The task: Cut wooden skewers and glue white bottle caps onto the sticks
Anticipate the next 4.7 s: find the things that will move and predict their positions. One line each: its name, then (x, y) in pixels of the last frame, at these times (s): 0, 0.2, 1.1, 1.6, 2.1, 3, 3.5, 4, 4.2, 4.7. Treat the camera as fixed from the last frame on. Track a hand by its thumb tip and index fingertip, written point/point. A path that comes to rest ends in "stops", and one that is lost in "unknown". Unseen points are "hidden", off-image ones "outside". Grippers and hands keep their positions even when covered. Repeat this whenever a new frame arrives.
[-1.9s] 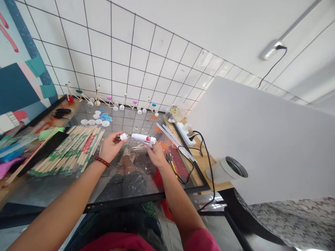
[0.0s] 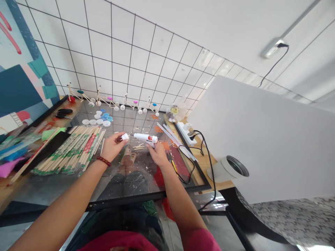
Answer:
white hot glue gun: (147, 139) (147, 139) (146, 139) (147, 138) (152, 134) (171, 137) (173, 139) stops
right hand: (147, 145)/(145, 140) (147, 145)/(146, 140) (146, 145)/(145, 141) (146, 145)/(145, 139) (151, 141)/(151, 135) (169, 143)/(171, 137) (171, 151)/(174, 149) (140, 147)/(139, 149) (140, 148)/(139, 149) (135, 147)/(132, 145)

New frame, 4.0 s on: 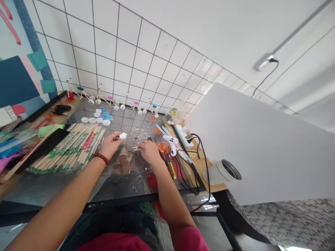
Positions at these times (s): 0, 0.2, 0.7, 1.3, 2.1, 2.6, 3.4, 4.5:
white bottle cap: (123, 135) (123, 136) (127, 140) (127, 140) (127, 142) stops
left hand: (126, 140)/(124, 134) (127, 141)/(124, 134) (129, 145)/(127, 138) (128, 144)/(126, 137) (127, 145)/(126, 139) (128, 146)/(126, 140) (127, 142)/(125, 135) (114, 129)/(118, 132)
right hand: (140, 148)/(138, 149) (140, 149)/(138, 150) (134, 147)/(131, 145) (133, 147)/(131, 145) (133, 147)/(131, 145) (133, 147)/(131, 145) (146, 142)/(144, 137) (149, 139)/(146, 136)

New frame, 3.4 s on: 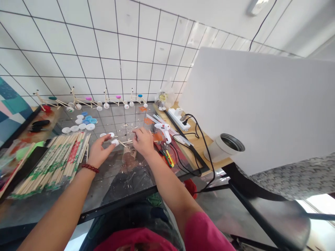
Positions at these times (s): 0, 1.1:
left hand: (114, 143)/(112, 136) (95, 133)/(102, 135)

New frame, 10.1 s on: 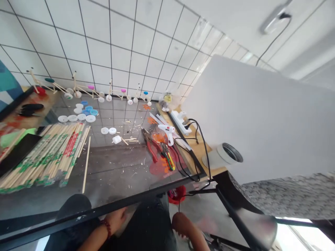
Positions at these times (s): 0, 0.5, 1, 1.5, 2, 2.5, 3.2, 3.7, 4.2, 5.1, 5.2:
left hand: (130, 220)/(131, 216) (115, 148)/(122, 145) (102, 143)/(106, 136) (105, 146)/(109, 137) (90, 149)/(98, 143) (91, 146)/(97, 141) (95, 143)/(101, 137) (100, 142)/(103, 133) (102, 143)/(107, 135) (97, 142)/(105, 136) (97, 142)/(105, 136)
right hand: (167, 226)/(170, 229) (134, 133)/(130, 135) (136, 136)/(134, 135) (136, 137)/(132, 135) (136, 136)/(131, 134) (139, 134)/(134, 131) (167, 127)/(186, 123) (161, 130)/(161, 125) (161, 130)/(158, 126) (149, 127)/(148, 125) (149, 123)/(149, 119)

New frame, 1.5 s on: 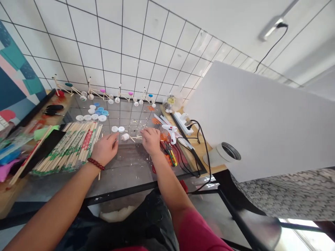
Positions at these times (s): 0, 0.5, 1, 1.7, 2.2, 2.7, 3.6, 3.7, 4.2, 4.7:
left hand: (116, 142)/(119, 135) (103, 145)/(110, 139) (104, 141)/(109, 138) (108, 139)/(112, 134) (112, 138)/(115, 130) (114, 139)/(118, 132) (110, 138)/(117, 133) stops
right hand: (143, 135)/(139, 133) (143, 134)/(139, 132) (145, 132)/(141, 130) (171, 127)/(188, 123) (165, 129)/(165, 125) (166, 129)/(162, 126) (154, 127)/(153, 125) (154, 122)/(154, 120) (149, 127)/(148, 126) (146, 122)/(145, 122)

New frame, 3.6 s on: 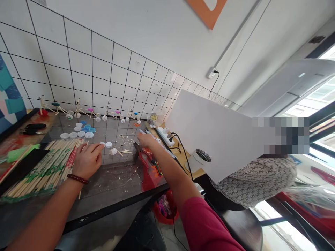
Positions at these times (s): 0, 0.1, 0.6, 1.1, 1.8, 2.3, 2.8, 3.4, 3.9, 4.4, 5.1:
short wooden stick piece: hidden hidden hidden hidden hidden hidden hidden (127, 150) (122, 152) (117, 154) (115, 155)
left hand: (100, 151)/(106, 146) (100, 151)/(106, 146) (99, 150)/(103, 146) (98, 151)/(105, 147) (100, 151)/(104, 147) (99, 151)/(103, 146) (104, 152)/(107, 146) (106, 152)/(108, 146) (116, 158)/(118, 155) (116, 157)/(117, 155) (113, 155)/(114, 150)
right hand: (141, 139)/(140, 137) (141, 135)/(141, 133) (137, 140)/(136, 140) (134, 135)/(133, 136) (185, 233)/(181, 229) (130, 150)/(125, 149) (132, 148)/(128, 145) (134, 151)/(132, 152) (119, 155)/(118, 155) stops

